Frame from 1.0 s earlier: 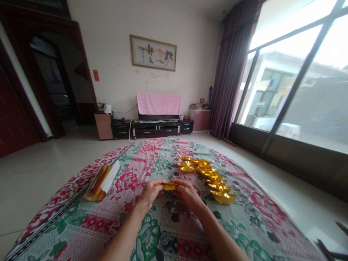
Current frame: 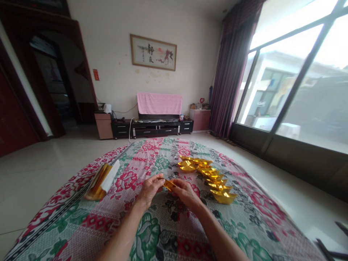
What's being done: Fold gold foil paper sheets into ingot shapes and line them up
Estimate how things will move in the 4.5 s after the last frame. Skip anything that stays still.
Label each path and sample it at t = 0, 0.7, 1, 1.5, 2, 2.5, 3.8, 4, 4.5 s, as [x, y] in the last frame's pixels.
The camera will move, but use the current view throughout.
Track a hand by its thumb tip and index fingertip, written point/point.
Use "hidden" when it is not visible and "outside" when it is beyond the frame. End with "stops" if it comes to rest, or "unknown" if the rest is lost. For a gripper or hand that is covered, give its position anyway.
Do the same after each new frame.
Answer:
left hand: [165, 179]/[164, 175] [167, 182]/[167, 181] [166, 185]/[170, 181] [166, 185]/[168, 182] [164, 183]/[167, 179] stops
right hand: [173, 189]/[168, 186] [169, 189]/[165, 179] [171, 183]/[170, 174] [177, 182]/[174, 179] [177, 182]/[172, 180] [173, 185]/[168, 182] [176, 185]/[170, 182] [177, 184]/[171, 181] [178, 181]/[173, 178]

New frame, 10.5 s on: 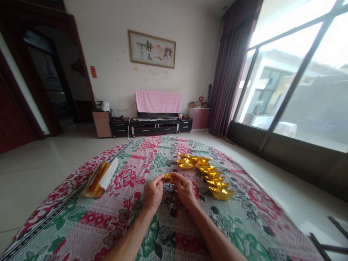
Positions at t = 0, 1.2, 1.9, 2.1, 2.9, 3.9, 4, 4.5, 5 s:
gold foil paper ingot: [168, 178] [170, 173] [162, 173] [168, 176] [168, 182] stops
left hand: [159, 180]/[165, 176] [169, 180]/[167, 179] [159, 177]/[161, 177] stops
right hand: [175, 179]/[171, 174] [172, 178]/[171, 177] [168, 182]/[169, 173] [172, 179]/[175, 166] [175, 179]/[170, 176] stops

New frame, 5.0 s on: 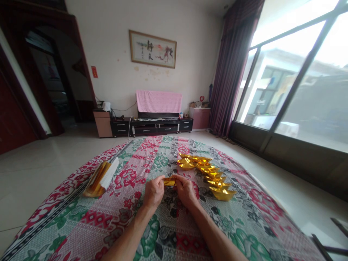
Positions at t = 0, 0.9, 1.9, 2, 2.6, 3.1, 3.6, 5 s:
left hand: [161, 179]/[165, 176] [162, 180]/[166, 176] [161, 179]/[164, 176] [161, 179]/[164, 176] [161, 180]/[165, 176] [161, 179]/[165, 177] [161, 179]/[165, 177] [162, 175]/[162, 185]
right hand: [176, 179]/[171, 177] [177, 179]/[172, 176] [176, 180]/[171, 177] [176, 180]/[170, 177] [176, 180]/[170, 177] [175, 179]/[170, 177] [176, 179]/[170, 177] [180, 178]/[178, 177]

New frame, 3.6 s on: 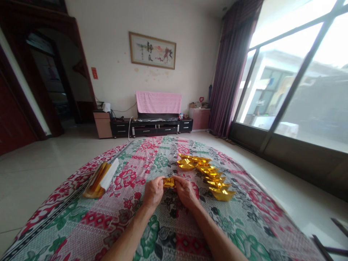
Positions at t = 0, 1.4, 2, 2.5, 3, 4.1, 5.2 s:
gold foil paper ingot: [169, 183] [170, 182] [170, 181] [171, 181] [176, 178] [192, 172] [192, 172]
left hand: [161, 180]/[165, 178] [162, 176]/[162, 186] [161, 176]/[161, 187] [162, 184]/[165, 179] [164, 180]/[169, 182] [182, 173]/[187, 173] [182, 173]/[187, 173]
right hand: [175, 180]/[170, 177] [180, 178]/[178, 178] [180, 178]/[177, 178] [183, 177]/[180, 176] [190, 176]/[187, 173] [198, 178]/[195, 176] [197, 178]/[194, 176]

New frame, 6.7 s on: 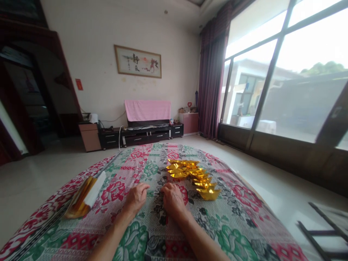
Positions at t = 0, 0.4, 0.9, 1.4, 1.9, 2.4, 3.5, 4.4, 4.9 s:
gold foil paper sheet: hidden hidden hidden hidden [91, 186] [94, 186] [132, 178] [148, 192] [150, 192]
left hand: [145, 188]/[151, 187] [141, 196]/[148, 193] [128, 184]/[133, 180] [98, 184]/[96, 180] [93, 187]/[92, 187] [90, 192]/[93, 188] [133, 188]/[135, 190] [142, 201]/[148, 200] [143, 205]/[149, 198]
right hand: [167, 194]/[160, 193] [156, 195]/[149, 195] [153, 195]/[147, 193] [128, 201]/[124, 198] [126, 205]/[121, 205] [125, 205]/[120, 206] [140, 182]/[140, 178] [155, 192]/[155, 179] [162, 193]/[156, 189]

